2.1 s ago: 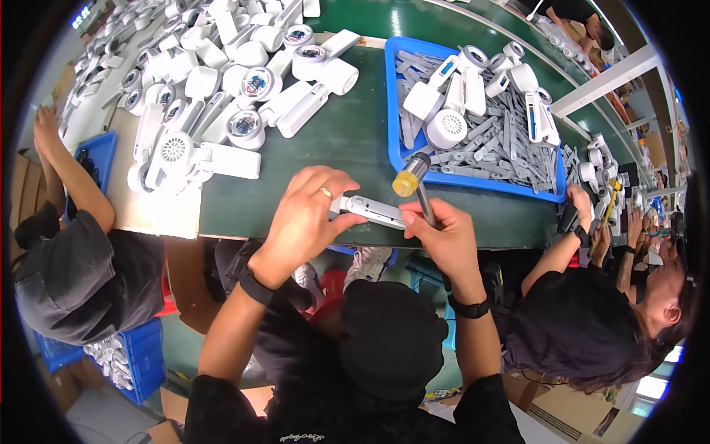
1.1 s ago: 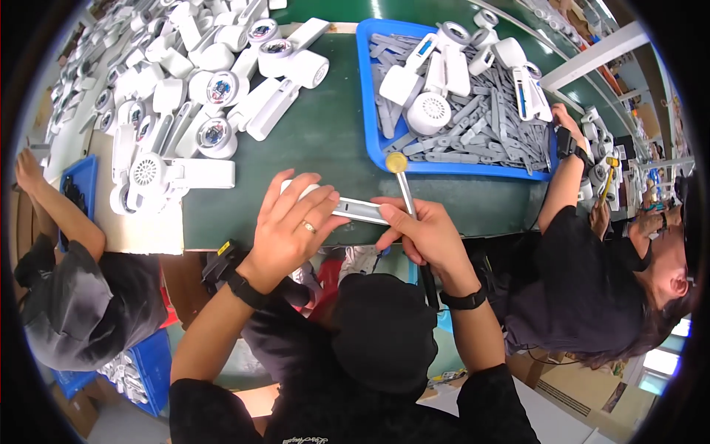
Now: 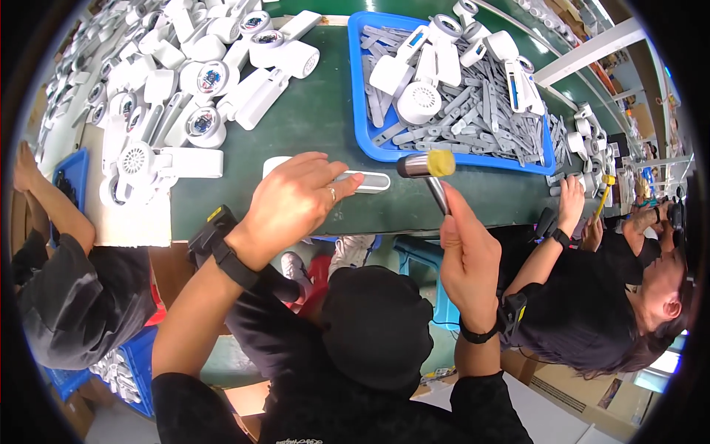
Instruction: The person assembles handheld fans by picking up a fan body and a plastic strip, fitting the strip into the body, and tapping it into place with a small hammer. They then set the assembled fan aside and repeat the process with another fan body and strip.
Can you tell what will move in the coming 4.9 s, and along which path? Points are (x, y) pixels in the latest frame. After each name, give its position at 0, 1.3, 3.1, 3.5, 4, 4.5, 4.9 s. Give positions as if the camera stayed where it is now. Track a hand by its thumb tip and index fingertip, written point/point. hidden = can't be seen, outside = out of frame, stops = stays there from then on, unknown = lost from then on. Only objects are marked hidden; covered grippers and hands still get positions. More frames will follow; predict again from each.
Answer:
small hammer with yellow tip: (442, 200) (379, 190) hidden (497, 182) (495, 183) (457, 183) (418, 184)
gray plastic strip: (366, 181) (345, 178) hidden hidden hidden hidden hidden
white handheld fan body: hidden hidden (340, 196) (340, 196) (340, 196) (340, 196) (315, 201)
gray plastic strip: hidden hidden hidden hidden hidden (395, 174) (352, 193)
left hand: (347, 189)/(355, 178) (328, 189)/(326, 100) (415, 134)/(413, 127) (404, 126)/(407, 125) (418, 123)/(416, 124) (364, 163)/(367, 161) (324, 194)/(322, 164)
right hand: (442, 219)/(441, 183) (394, 206)/(386, 179) unknown

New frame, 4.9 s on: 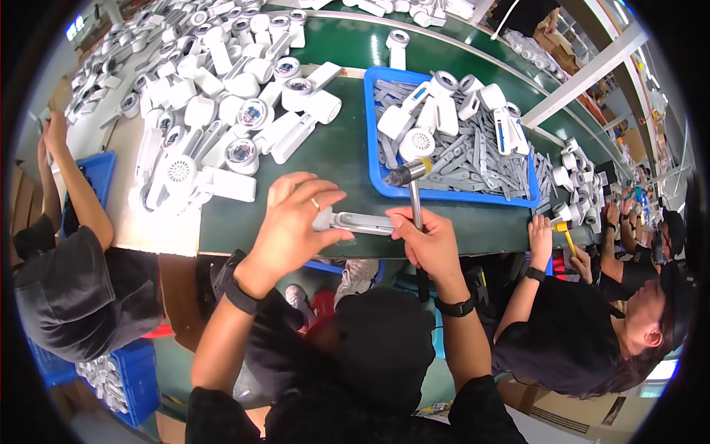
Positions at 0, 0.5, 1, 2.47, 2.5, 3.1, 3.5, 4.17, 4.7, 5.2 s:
small hammer with yellow tip: (417, 216) (409, 219) (399, 216) (427, 241) (419, 242) (411, 235) (388, 233) (445, 214) (420, 220) (429, 225)
white handheld fan body: (336, 224) (332, 222) (340, 220) (352, 218) (352, 218) (348, 218) (339, 220) (319, 150) hidden hidden
gray plastic strip: (364, 222) (361, 224) (363, 225) (379, 223) (378, 224) (365, 220) (359, 223) hidden hidden hidden
left hand: (341, 222)/(341, 196) (342, 232)/(342, 206) (341, 234)/(343, 217) (361, 232)/(366, 223) (362, 232)/(367, 224) (350, 230)/(366, 160) (341, 230)/(343, 158) (315, 169)/(305, 139) (211, 72)/(203, 68) (357, 60)/(343, 49)
right hand: (395, 218)/(388, 216) (390, 223)/(387, 216) (385, 223)/(382, 222) (430, 254)/(431, 227) (430, 254)/(431, 226) (421, 253)/(417, 229) (395, 252)/(391, 229) (434, 220)/(427, 209) (412, 230)/(407, 217) (421, 233)/(416, 228)

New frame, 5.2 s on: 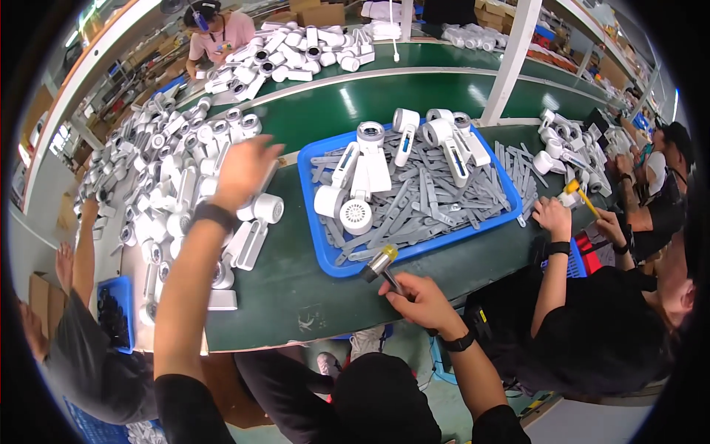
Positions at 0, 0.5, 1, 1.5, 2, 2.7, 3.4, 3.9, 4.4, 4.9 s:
small hammer with yellow tip: (395, 285) (403, 276) (389, 282) (375, 272) (453, 256) (458, 255) outside outside outside (415, 305)
white handheld fan body: (375, 155) (361, 148) (297, 278) (321, 292) stops
gray plastic strip: hidden hidden hidden hidden hidden (336, 237) (258, 297) (256, 298) (259, 298) (289, 308)
left hand: (280, 149)/(267, 141) (371, 153)/(366, 163) (337, 285)/(325, 279) (315, 334)/(306, 319) (375, 237)/(369, 234) (335, 231)/(329, 229) (252, 293)/(253, 294) (253, 294)/(254, 294) (253, 294)/(254, 295) (273, 314)/(274, 314)
right hand: (388, 297)/(382, 293) (393, 290)/(388, 289) (361, 306)/(365, 272) (362, 295)/(356, 275) (434, 249)/(423, 242) (439, 255)/(427, 246) unknown

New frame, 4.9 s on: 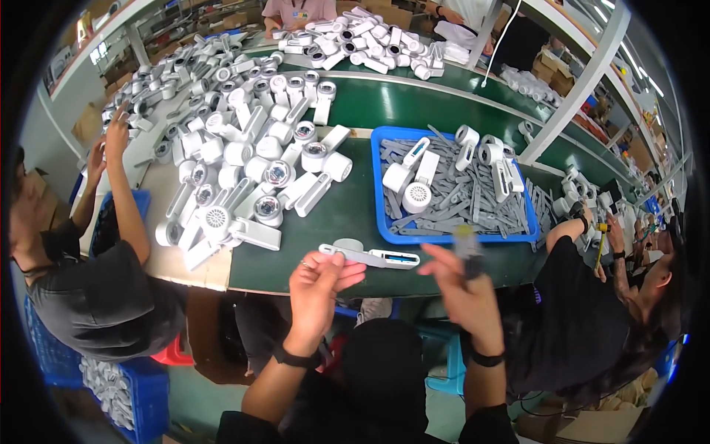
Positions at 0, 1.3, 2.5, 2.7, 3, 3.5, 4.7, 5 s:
small hammer with yellow tip: (472, 272) (425, 250) (422, 252) (444, 249) (437, 244) (424, 261) (434, 272) (430, 270)
white handheld fan body: (375, 256) (371, 256) (366, 263) (390, 260) (384, 255) (374, 260) stops
gray plastic strip: (353, 255) (389, 258) (386, 264) (404, 263) (404, 260) (392, 264) (401, 262) (402, 261)
left hand: (336, 256)/(335, 258) (374, 268)/(372, 251) (369, 271)/(369, 258) (384, 270)/(381, 258) (388, 264)/(391, 250) (384, 272)/(391, 264) (384, 266)/(392, 259) (384, 267)/(392, 257)
right hand: (439, 273)/(426, 257) (412, 262)/(400, 256) (403, 258)/(392, 263) (422, 257)/(412, 259) (418, 249)/(409, 254) (405, 258)/(397, 264) (440, 288)/(438, 267) (435, 283)/(435, 262)

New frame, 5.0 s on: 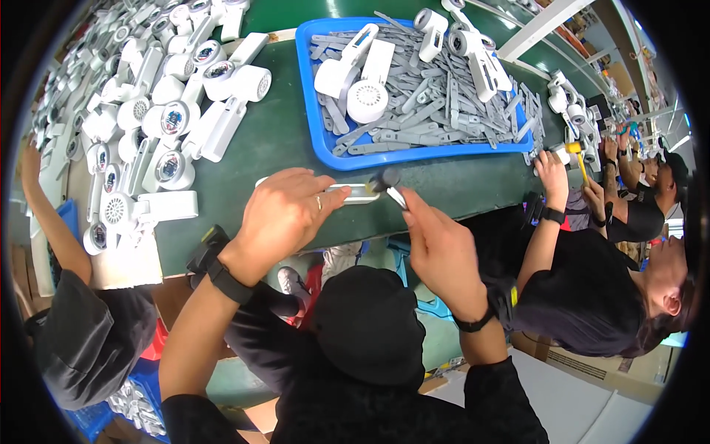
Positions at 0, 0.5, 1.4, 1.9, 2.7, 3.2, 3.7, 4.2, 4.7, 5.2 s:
small hammer with yellow tip: (399, 200) (368, 203) (374, 183) (444, 165) (458, 175) (464, 174) (419, 199) (419, 180) (392, 185) (385, 178)
gray plastic strip: (357, 192) (339, 195) hidden hidden hidden hidden hidden hidden hidden hidden
white handheld fan body: hidden hidden (318, 194) (298, 194) (296, 202) (296, 202) (296, 202) (308, 196) (307, 202) (317, 203)
gray plastic strip: hidden hidden hidden hidden hidden (377, 99) (341, 189) (352, 187) (327, 200) (333, 200)
left hand: (335, 203)/(343, 189) (332, 205)/(316, 118) (308, 226)/(304, 158) (279, 188)/(255, 176) (396, 110)/(395, 92) (389, 81)/(380, 81) (357, 197)/(359, 196) (314, 219)/(295, 175) (311, 214)/(295, 186) (308, 215)/(301, 199)
right hand: (409, 217)/(405, 189) (385, 221)/(376, 194) (356, 194)/(360, 182) (428, 159)/(405, 174) (449, 160)/(437, 182) (453, 155)/(436, 176) (385, 195)/(370, 185) (387, 179)/(384, 190) (360, 188)/(355, 183) (357, 190)/(353, 185)

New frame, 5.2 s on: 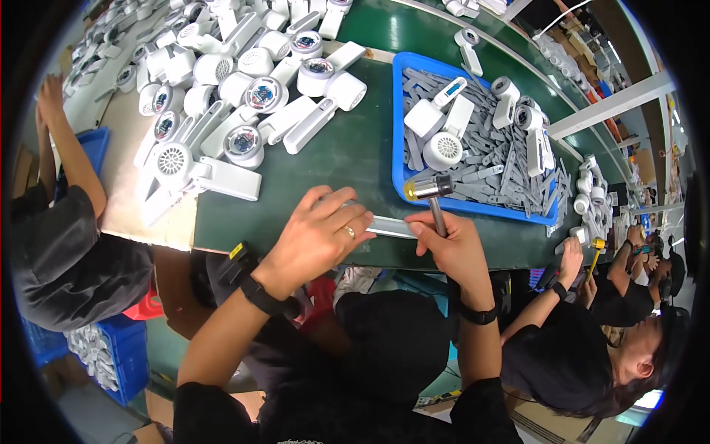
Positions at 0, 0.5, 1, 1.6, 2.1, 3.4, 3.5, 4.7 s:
small hammer with yellow tip: (438, 220) (437, 228) (430, 226) (459, 243) (443, 237) (437, 239) (436, 238) (444, 235)
left hand: (365, 234)/(366, 218) (363, 237)/(366, 218) (378, 239)/(391, 221) (383, 235)/(387, 227) (384, 235)/(389, 226) (361, 226)/(384, 153) (361, 226)/(385, 154) (208, 40)/(205, 34)
right hand: (412, 224)/(407, 218) (413, 222)/(397, 227) (408, 216)/(394, 218) (461, 249)/(460, 226) (449, 252)/(449, 232) (442, 250)/(443, 230) (441, 251)/(442, 233) (433, 233)/(429, 229)

